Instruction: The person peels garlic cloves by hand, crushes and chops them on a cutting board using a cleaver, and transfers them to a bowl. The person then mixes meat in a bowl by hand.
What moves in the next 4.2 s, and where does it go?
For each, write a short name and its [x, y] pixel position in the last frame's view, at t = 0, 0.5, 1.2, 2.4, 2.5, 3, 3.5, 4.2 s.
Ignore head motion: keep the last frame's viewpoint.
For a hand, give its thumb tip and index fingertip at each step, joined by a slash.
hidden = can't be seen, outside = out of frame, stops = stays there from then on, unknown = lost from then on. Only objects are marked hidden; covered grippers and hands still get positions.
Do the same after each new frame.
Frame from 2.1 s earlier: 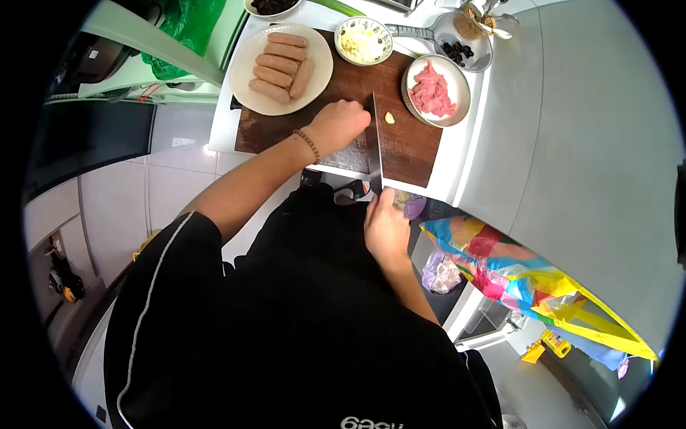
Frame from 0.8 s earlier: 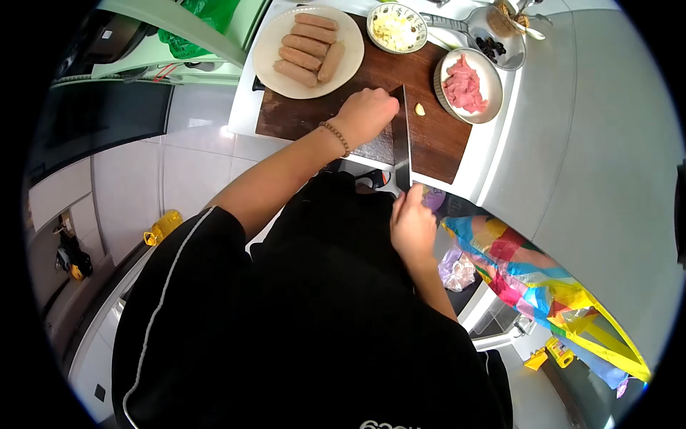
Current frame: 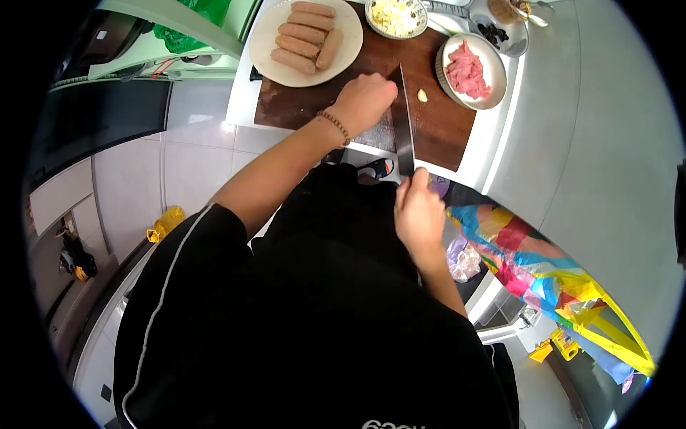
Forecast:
steel cleaver with wooden handle: [403, 123] [399, 125] [433, 126] [462, 184] [460, 183] [405, 126] [409, 129] [407, 124]
peeled garlic clove: hidden hidden hidden hidden hidden [375, 102] [396, 97] hidden
left hand: [382, 94]/[380, 97] [379, 96]/[376, 97] [385, 97]/[377, 98] [407, 106]/[411, 104] [419, 103]/[422, 99] [374, 107]/[370, 102] [386, 101]/[382, 99] [385, 98]/[382, 99]
right hand: [404, 176]/[415, 178] [400, 178]/[411, 180] [437, 185]/[443, 184] [463, 232]/[456, 229] [462, 231]/[455, 229] [417, 178]/[421, 177] [414, 187]/[422, 190] [405, 181]/[417, 183]

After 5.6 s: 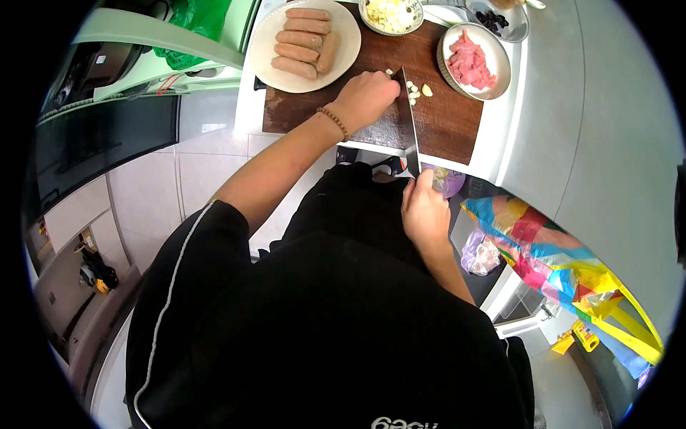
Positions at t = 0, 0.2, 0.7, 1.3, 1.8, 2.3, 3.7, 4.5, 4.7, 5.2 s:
steel cleaver with wooden handle: [408, 124] [409, 124] [406, 121] [407, 125] [406, 124] [404, 122] [462, 172] [414, 113] [419, 119] [407, 120]
peeled garlic clove: [427, 90] [427, 90] [427, 90] [427, 90] [427, 90] [427, 90] [428, 93] [372, 108] [380, 98] [385, 98]
left hand: [384, 94]/[382, 95] [385, 95]/[383, 96] [384, 94]/[380, 96] [381, 91]/[381, 94] [382, 91]/[381, 93] [382, 92]/[382, 93] [427, 96]/[428, 91] [368, 118]/[370, 112] [377, 108]/[380, 104] [375, 108]/[380, 103]
right hand: [411, 177]/[424, 178] [412, 178]/[425, 179] [409, 178]/[421, 179] [410, 179]/[421, 181] [409, 178]/[420, 179] [405, 172]/[417, 172] [469, 239]/[476, 226] [430, 174]/[433, 170] [432, 180]/[439, 173] [420, 181]/[430, 178]

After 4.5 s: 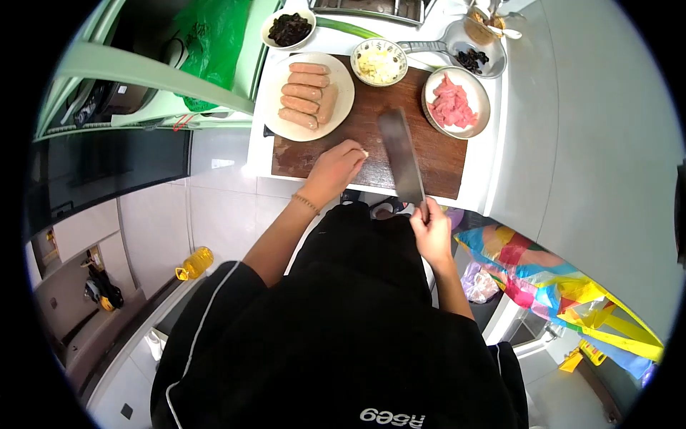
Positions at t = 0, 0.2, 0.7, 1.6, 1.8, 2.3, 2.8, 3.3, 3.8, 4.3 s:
peeled garlic clove: [366, 153] [372, 144] [377, 143] [378, 144] [378, 144] hidden hidden hidden hidden hidden
left hand: [361, 163]/[362, 158] [369, 154]/[371, 150] [367, 154]/[372, 149] [374, 152]/[376, 146] [375, 152]/[373, 148] [376, 141]/[375, 141] [371, 143]/[371, 140] stops
right hand: [417, 210]/[420, 206] [418, 215]/[426, 209] [408, 216]/[416, 214] [411, 205]/[419, 206] [407, 210]/[416, 209] [405, 212]/[415, 212] [403, 209]/[413, 210] [395, 207]/[407, 206] stops

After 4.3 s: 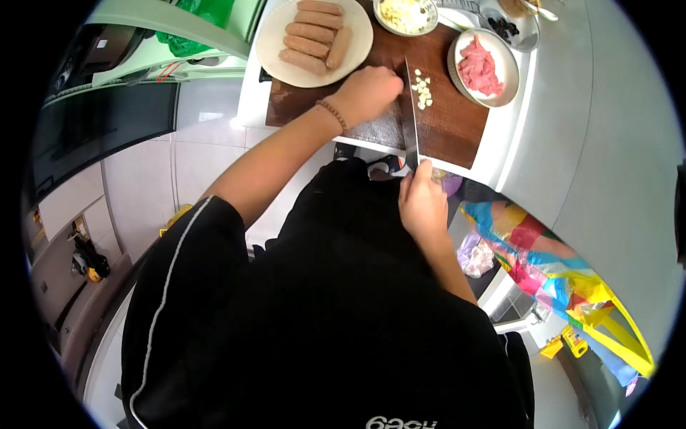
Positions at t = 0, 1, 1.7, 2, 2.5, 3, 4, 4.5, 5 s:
steel cleaver with wooden handle: [409, 115] [407, 118] [440, 131] [441, 155] [447, 157] [438, 160] [439, 142] [449, 162] [437, 141]
chopped garlic pieces: [422, 91] [422, 91] [422, 91] [422, 91] [434, 102] [430, 98] [422, 90] stops
left hand: [390, 91]/[386, 92] [390, 93]/[383, 95] [391, 83]/[396, 78] [419, 141]/[426, 118] [432, 127]/[441, 108] [441, 99]/[439, 97] [386, 109]/[383, 108] [432, 119]/[432, 91] [388, 117]/[387, 112]
right hand: [410, 174]/[422, 173] [410, 176]/[421, 177] [447, 195]/[455, 175] [442, 203]/[449, 187] [450, 211]/[457, 193] [449, 221]/[455, 204] [453, 200]/[456, 185] [466, 227]/[472, 212] [444, 205]/[449, 204]

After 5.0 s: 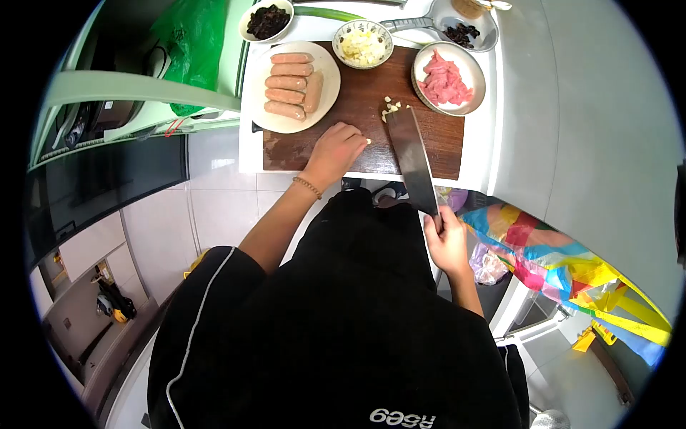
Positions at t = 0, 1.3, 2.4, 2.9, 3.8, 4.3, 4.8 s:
steel cleaver with wooden handle: [412, 160] [380, 148] [379, 150] [376, 150] [394, 153] [413, 184] [432, 164]
left hand: [364, 147]/[363, 143] [363, 138]/[363, 140] [359, 136]/[359, 137] [357, 138]/[358, 139] [349, 128]/[349, 124] [387, 157]/[391, 125] [387, 145]/[397, 133]
right hand: [428, 217]/[433, 216] [392, 202]/[403, 200] [389, 200]/[400, 199] [387, 200]/[398, 197] [419, 215]/[420, 197] [439, 242]/[438, 227] [448, 225]/[452, 208]

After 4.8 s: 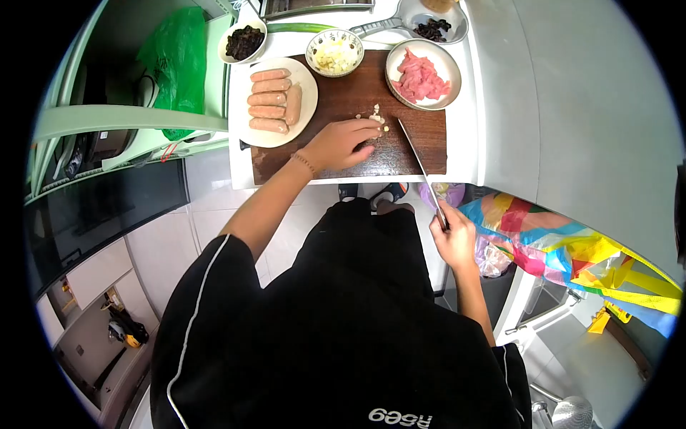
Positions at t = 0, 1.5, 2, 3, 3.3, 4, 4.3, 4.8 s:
steel cleaver with wooden handle: [416, 161] [418, 166] [392, 159] [367, 46] [373, 51] [411, 59] [437, 143] [423, 168]
chopped garlic pieces: [376, 119] [366, 130] [375, 138] [354, 41] [335, 54] stops
left hand: [368, 147]/[377, 134] [356, 156]/[355, 124] [390, 154]/[367, 116] [332, 38]/[333, 33] [348, 83]/[335, 48] [312, 55]/[314, 52] [325, 108]/[326, 110] [333, 80]/[333, 81]
right hand: [438, 219]/[441, 202] [432, 227]/[430, 222] [397, 204]/[394, 206] [392, 71]/[392, 80] [414, 79]/[411, 90] [455, 106]/[449, 117] [462, 211]/[464, 193] [439, 224]/[442, 207]

